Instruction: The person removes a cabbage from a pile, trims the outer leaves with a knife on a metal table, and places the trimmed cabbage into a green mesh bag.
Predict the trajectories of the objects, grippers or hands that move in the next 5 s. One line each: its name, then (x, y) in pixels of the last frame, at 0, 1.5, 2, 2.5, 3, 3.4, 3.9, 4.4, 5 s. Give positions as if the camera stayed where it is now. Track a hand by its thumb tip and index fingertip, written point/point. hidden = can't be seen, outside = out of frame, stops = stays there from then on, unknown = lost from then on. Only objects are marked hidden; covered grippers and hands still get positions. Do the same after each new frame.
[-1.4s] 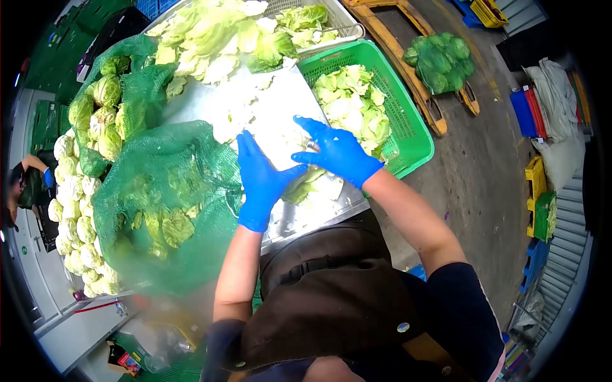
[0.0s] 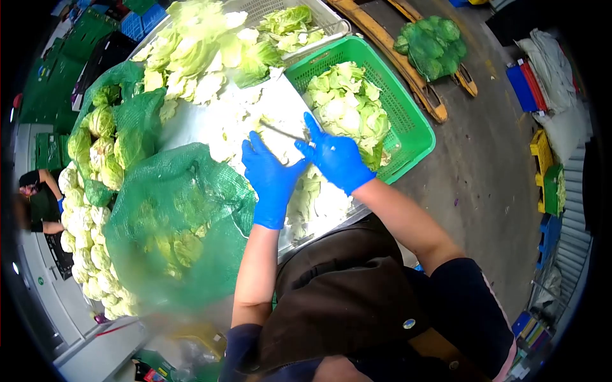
pale cabbage head: (281, 146) (273, 151) (271, 160) (280, 183) (287, 172) (289, 174) (293, 168) (278, 147) (295, 159)
curved knife: (289, 135) (294, 133) (300, 117) (286, 122) (269, 128) (286, 136) (313, 132) (285, 143) (287, 116)
left hand: (305, 158)/(251, 134) (299, 164)/(247, 148) (292, 175)/(244, 149) (294, 202)/(250, 172) (314, 202)/(269, 183) (311, 193)/(259, 181) (318, 181)/(258, 160) (297, 158)/(253, 138) (312, 176)/(263, 147)
right hand: (299, 147)/(310, 114) (293, 147)/(299, 119) (301, 131)/(312, 123) (270, 176)/(258, 148) (281, 148)/(279, 133) (294, 161)/(305, 148) (314, 155)/(323, 151) (301, 150)/(295, 122) (294, 119)/(310, 125)

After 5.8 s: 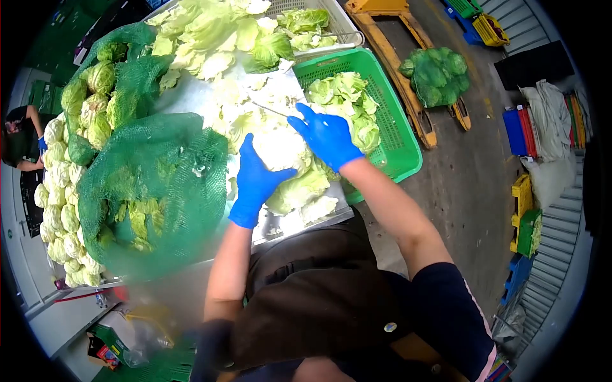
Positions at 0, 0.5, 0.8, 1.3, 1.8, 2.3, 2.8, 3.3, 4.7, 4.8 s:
pale cabbage head: (278, 149) (275, 152) (265, 163) (285, 152) (281, 133) (291, 144) (277, 158) (275, 161) (288, 165) (286, 163)
curved knife: (277, 113) (304, 103) (334, 109) (286, 120) (283, 125) (290, 135) (296, 145) (303, 133) (308, 125) (312, 125)
left hand: (294, 170)/(249, 135) (296, 171)/(246, 145) (282, 185)/(239, 155) (303, 176)/(262, 150) (299, 150)/(262, 122) (306, 159)/(267, 130) (291, 178)/(247, 149) (288, 182)/(244, 153) (302, 177)/(277, 139) (301, 178)/(281, 138)
right hand: (292, 124)/(300, 111) (309, 118)/(319, 124) (328, 128)/(336, 130) (291, 141)/(295, 121) (297, 138)/(303, 115) (292, 111)/(302, 105) (290, 161)/(305, 137) (310, 154)/(307, 145) (302, 144)/(310, 141) (306, 143)/(313, 141)

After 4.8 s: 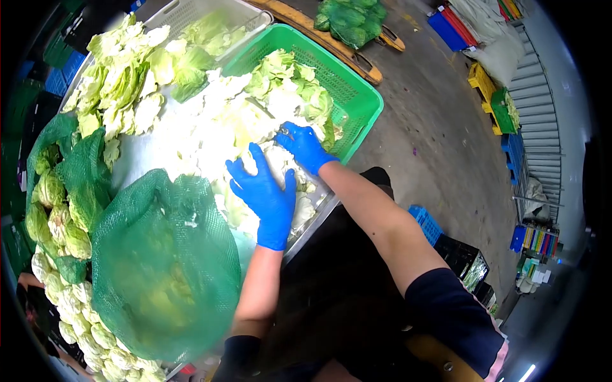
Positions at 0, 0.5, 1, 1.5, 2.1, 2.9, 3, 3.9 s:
pale cabbage head: (270, 167) (251, 178) (248, 180) (256, 178) (246, 171) (251, 169) (252, 170) (212, 157)
curved knife: (271, 117) (252, 141) (249, 103) (256, 127) (264, 161) (267, 138) (255, 150) (279, 93)
left hand: (290, 172)/(252, 146) (269, 188)/(221, 165) (267, 198)/(221, 177) (270, 194)/(243, 156) (259, 190)/(228, 148) (263, 190)/(231, 144) (265, 189)/(234, 142) (221, 167)/(190, 146)
right hand: (275, 137)/(280, 132) (260, 175)/(263, 138) (258, 122)/(271, 116) (263, 147)/(271, 148) (256, 176)/(252, 153) (267, 173)/(273, 139) (265, 183)/(269, 153) (275, 134)/(287, 99)

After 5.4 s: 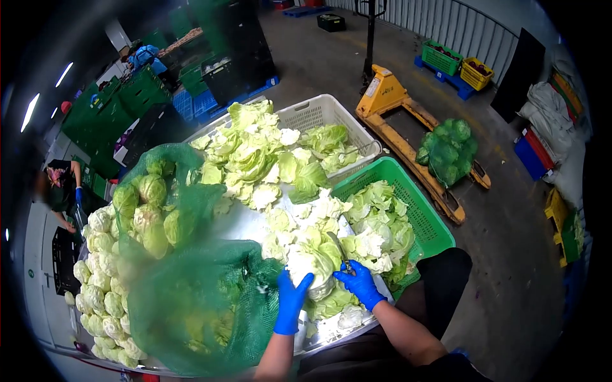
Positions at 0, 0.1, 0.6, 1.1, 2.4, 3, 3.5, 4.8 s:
pale cabbage head: (310, 269) (307, 270) (308, 266) (308, 265) (307, 266) (306, 266) (307, 267) (293, 287)
curved knife: (340, 251) (339, 252) (338, 253) (338, 252) (338, 253) (339, 253) (339, 253) (327, 284)
left hand: (311, 278)/(291, 265) (308, 281)/(287, 268) (325, 282)/(292, 263) (323, 282)/(289, 265) (322, 282)/(287, 265) (322, 282)/(289, 266) (323, 283)/(289, 265) (264, 297)/(277, 277)
right hand: (335, 275)/(341, 272) (334, 273)/(339, 272) (335, 273)/(339, 271) (335, 274)/(339, 272) (335, 274)/(339, 273) (335, 274)/(339, 273) (335, 274)/(339, 274) (325, 293)/(327, 286)

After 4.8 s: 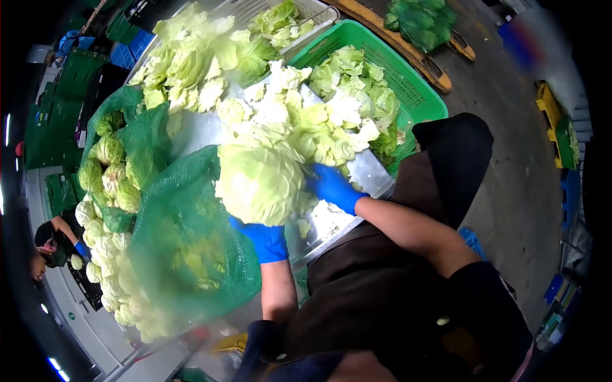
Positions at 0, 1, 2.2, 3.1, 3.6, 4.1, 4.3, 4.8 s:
pale cabbage head: (260, 183) (295, 184) (281, 186) (286, 187) (272, 180) (273, 172) (268, 169) (263, 167)
curved knife: (304, 169) (308, 111) (342, 85) (323, 98) (324, 98) (305, 134) (308, 134) (362, 84)
left hand: (228, 208)/(241, 177) (276, 203)/(269, 173) (267, 201)/(260, 175) (243, 196)/(260, 172) (237, 194)/(251, 175) (237, 189)/(255, 164) stops
right hand: (304, 181)/(306, 171) (313, 150)/(312, 130) (336, 134)/(332, 122) (319, 130)/(319, 112) (325, 144)/(325, 143) (309, 168)/(305, 148) (306, 168)/(308, 157) (337, 145)/(337, 125)

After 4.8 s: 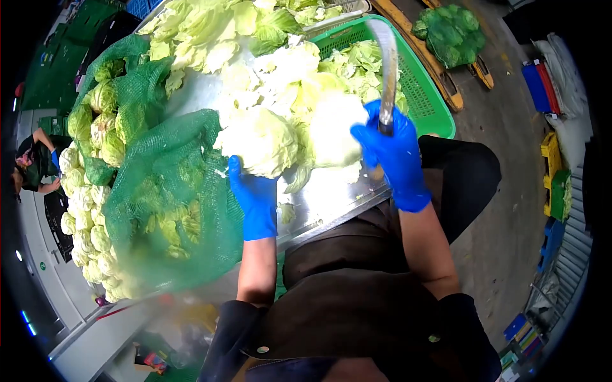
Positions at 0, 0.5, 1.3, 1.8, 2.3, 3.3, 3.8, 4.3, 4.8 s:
pale cabbage head: (259, 143) (261, 164) (258, 170) (265, 176) (237, 178) (268, 161) (211, 174) (227, 180) (125, 199)
curved knife: (389, 81) (336, 106) (298, 112) (352, 98) (317, 141) (304, 169) (301, 128) (221, 171) (308, 112)
heap of trimmed cabbage leaves: (296, 91) (296, 91) (296, 91) (296, 91) (296, 91) (296, 91) (314, 96) (316, 85) (316, 85)
left hand: (228, 156)/(246, 137) (252, 172)/(272, 140) (276, 161)/(264, 140) (294, 165)/(282, 142) (277, 168)/(261, 143) (234, 174)/(241, 152) (202, 200)/(195, 170) (248, 196)/(215, 150) (112, 228)/(117, 203)
right hand: (347, 138)/(352, 117) (317, 135)/(313, 112) (295, 159)/(296, 127) (330, 145)/(328, 116) (319, 182)/(317, 172) (310, 139)/(282, 148) (303, 148)/(304, 149) (230, 184)/(223, 157) (298, 133)/(298, 129)

